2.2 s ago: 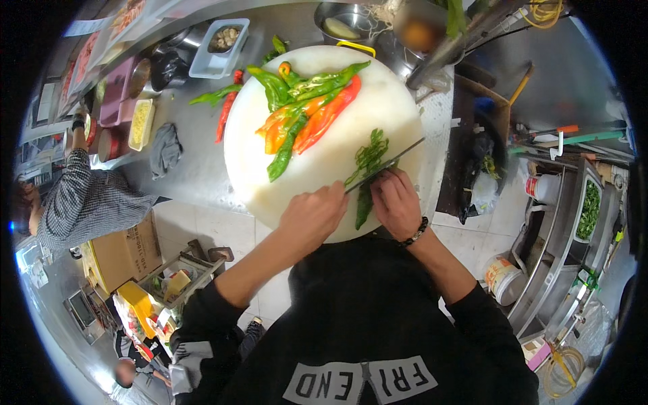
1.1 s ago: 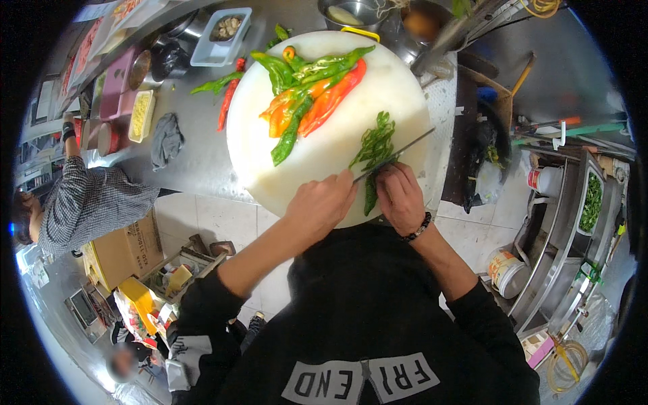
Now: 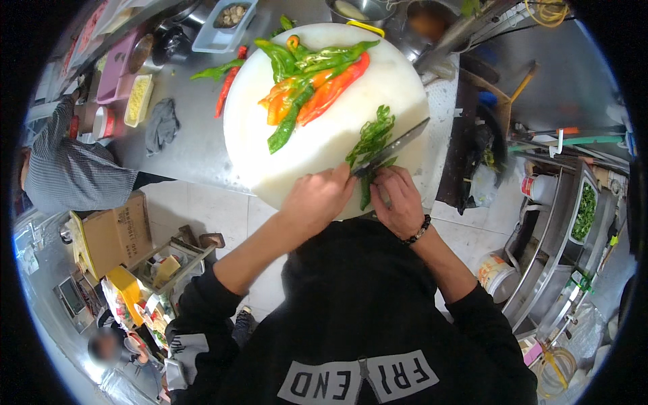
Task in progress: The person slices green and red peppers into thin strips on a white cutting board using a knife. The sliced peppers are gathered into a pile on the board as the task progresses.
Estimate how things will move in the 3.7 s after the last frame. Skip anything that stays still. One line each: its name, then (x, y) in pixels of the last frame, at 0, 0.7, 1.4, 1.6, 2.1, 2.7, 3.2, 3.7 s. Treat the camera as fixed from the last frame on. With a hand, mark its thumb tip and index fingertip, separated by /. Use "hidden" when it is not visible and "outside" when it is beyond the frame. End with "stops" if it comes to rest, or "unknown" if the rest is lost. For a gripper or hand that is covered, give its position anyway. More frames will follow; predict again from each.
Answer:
cleaver knife: (391, 149) (381, 173) (363, 153) (368, 180) (375, 178) (377, 178) (381, 166) (363, 174)
pile of green pepper strips: (373, 136) (373, 136) (362, 141) (362, 149) stops
left hand: (352, 186)/(338, 184) (338, 209)/(324, 208) (331, 196)/(318, 198) (329, 225)/(318, 226) (336, 221)/(325, 221) (341, 221)/(329, 222) (351, 209)/(341, 211) (334, 215)/(322, 218)
right hand: (378, 186)/(377, 180) (375, 192)/(374, 188) (372, 195)/(372, 188) (375, 193)/(373, 188) (377, 198)/(374, 192) (382, 198)/(378, 195) (383, 200)/(378, 197) (377, 196)/(370, 194)

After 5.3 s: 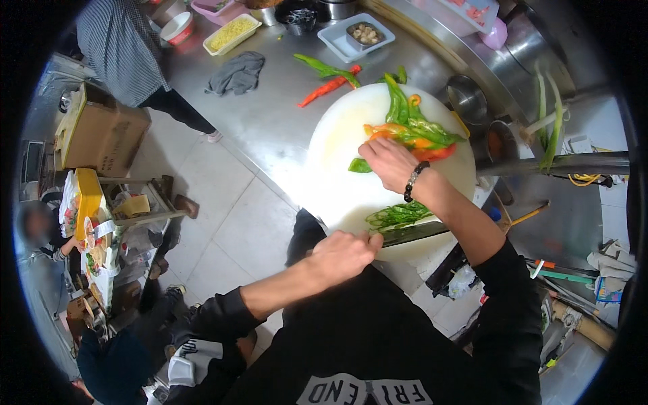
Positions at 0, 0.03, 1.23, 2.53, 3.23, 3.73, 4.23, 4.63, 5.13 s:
cleaver knife: (412, 233) (411, 233) (428, 201) (446, 204) (448, 207) (448, 206) (439, 219) (438, 221) (443, 218)
green pepper piece: (362, 165) (362, 166) (427, 231) (424, 232) (423, 235) (423, 238) (423, 241) stops
left hand: (363, 249)/(362, 243) (364, 249)/(363, 243) (389, 225)/(379, 221) (409, 222)/(401, 218) (410, 225)/(400, 221) (412, 225)/(402, 221) (404, 238)/(393, 234) stops
right hand: (380, 163)/(367, 155) (380, 164)/(367, 155) (427, 225)/(434, 212) (424, 228)/(427, 220) (424, 231)/(429, 222) (425, 231)/(429, 223) (425, 235)/(432, 230) (423, 237)/(428, 232) (423, 238)/(427, 233)

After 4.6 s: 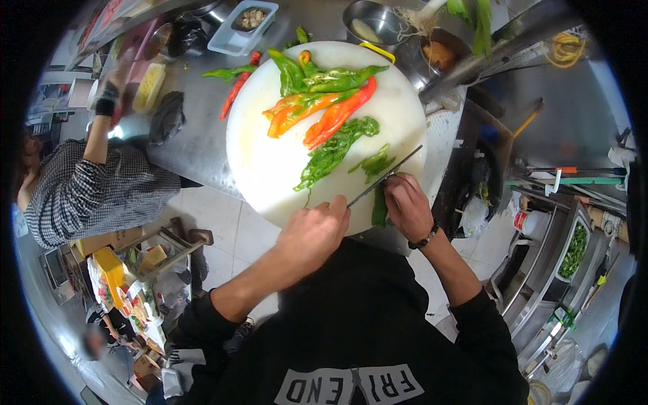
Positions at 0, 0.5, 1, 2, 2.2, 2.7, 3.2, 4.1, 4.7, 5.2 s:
cleaver knife: (386, 175) (393, 169) (390, 169) (362, 159) (366, 172) (388, 165) (382, 174) (388, 182) (390, 191) (396, 184)
green pepper piece: (380, 205) (380, 206) (380, 208) (378, 186) (377, 186) (376, 193) (378, 194) (382, 199) (387, 200) (389, 203)
left hand: (350, 212)/(336, 212) (356, 209)/(343, 209) (354, 206)/(340, 206) (334, 203)/(321, 207) (335, 220)/(322, 225) (356, 209)/(345, 212) (347, 217)/(335, 218) (357, 225)/(345, 227) (356, 231)/(343, 232) (363, 224)/(350, 225)
right hand: (389, 195)/(387, 189) (389, 196)/(387, 190) (389, 203)/(390, 194) (384, 181)/(384, 179) (385, 187)/(385, 182) (384, 194)/(382, 187) (386, 199)/(384, 192) (390, 204)/(387, 199) (393, 210)/(390, 207) (392, 215)/(390, 211)

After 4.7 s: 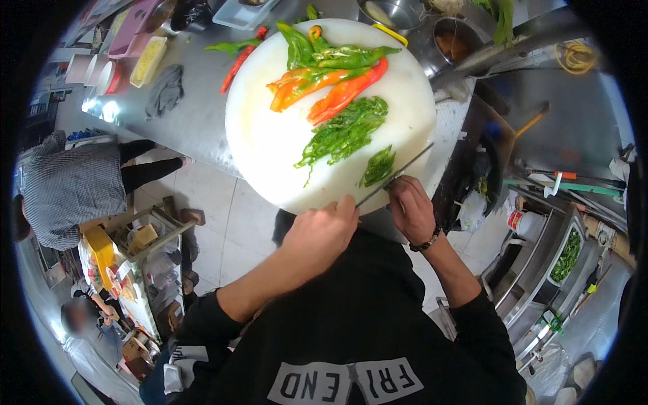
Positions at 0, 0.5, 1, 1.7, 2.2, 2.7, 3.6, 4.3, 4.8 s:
cleaver knife: (396, 174) (402, 168) (366, 151) (338, 153) (333, 109) (343, 124) (375, 128) (386, 121) (394, 114)
red pepper piece: (347, 93) (347, 93) (347, 93) (354, 86) (405, 150) (397, 163) (392, 163) stops
pile of green pepper strips: (344, 132) (344, 132) (342, 132) (327, 130) (307, 121) (320, 117) (327, 116) stops
left hand: (357, 213)/(344, 214) (365, 206)/(352, 207) (337, 192)/(324, 195) (306, 201)/(295, 206) (314, 148)/(303, 155) (317, 168)/(307, 172) (334, 174)/(322, 176) (346, 161)/(332, 160) (358, 154)/(344, 154)
right hand: (396, 195)/(393, 191) (394, 200)/(393, 196) (395, 188)/(391, 185) (405, 79)/(385, 65) (404, 202)/(400, 188) (406, 143)/(420, 129) (394, 144)/(387, 129) (397, 148)/(390, 135) (394, 147)/(391, 137)

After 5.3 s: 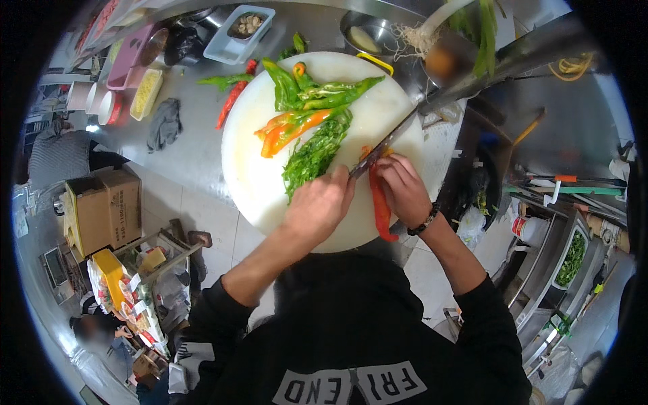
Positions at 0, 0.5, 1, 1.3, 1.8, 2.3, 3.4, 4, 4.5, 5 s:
cleaver knife: (384, 145) (381, 160) (383, 163) (387, 155) (384, 168) (386, 172) (388, 178) (397, 169) (396, 179) (381, 178)
red pepper piece: (381, 199) (382, 202) (381, 205) (382, 205) (382, 209) (383, 211) (384, 215) (383, 218) stops
left hand: (350, 183)/(336, 184) (343, 201)/(328, 200) (348, 204)/(332, 203) (352, 194)/(338, 194) (348, 208)/(333, 208) (352, 212)/(338, 211) (351, 218)/(337, 216) (364, 210)/(350, 207) (362, 216)/(349, 215) (351, 206)/(340, 205)
right hand: (385, 180)/(379, 172) (387, 182)/(383, 172) (387, 182)/(386, 177) (390, 184)/(388, 178) (389, 187)/(387, 181) (390, 192)/(388, 185) (390, 209)/(389, 195) (388, 211)/(386, 203) stops

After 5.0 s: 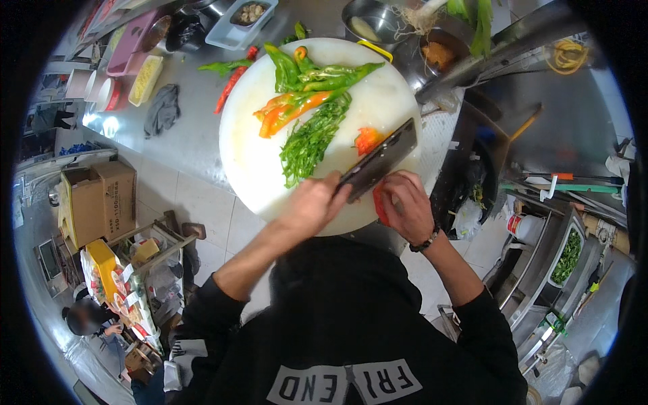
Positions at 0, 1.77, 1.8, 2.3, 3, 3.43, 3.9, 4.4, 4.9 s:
cleaver knife: (379, 160) (377, 155) (374, 161) (374, 166) (373, 169) (371, 164) (373, 176) (379, 164) (373, 174)
red pepper piece: (381, 205) (369, 186) (369, 187) (369, 190) (371, 191) (373, 184) (372, 187) (374, 183) (373, 192)
pile of red pepper strips: (368, 142) (338, 140) stops
left hand: (347, 188)/(336, 188) (341, 201)/(329, 201) (338, 204)/(326, 205) (342, 208)/(329, 207) (342, 211)/(329, 211) (339, 206)/(327, 206) (337, 221)/(324, 222) (350, 208)/(339, 207) (341, 217)/(330, 216)
right hand: (385, 196)/(387, 184) (375, 185)/(373, 178) (376, 185)/(373, 178) (377, 186)/(376, 180) (379, 189)/(378, 183) (376, 198)/(375, 188) stops

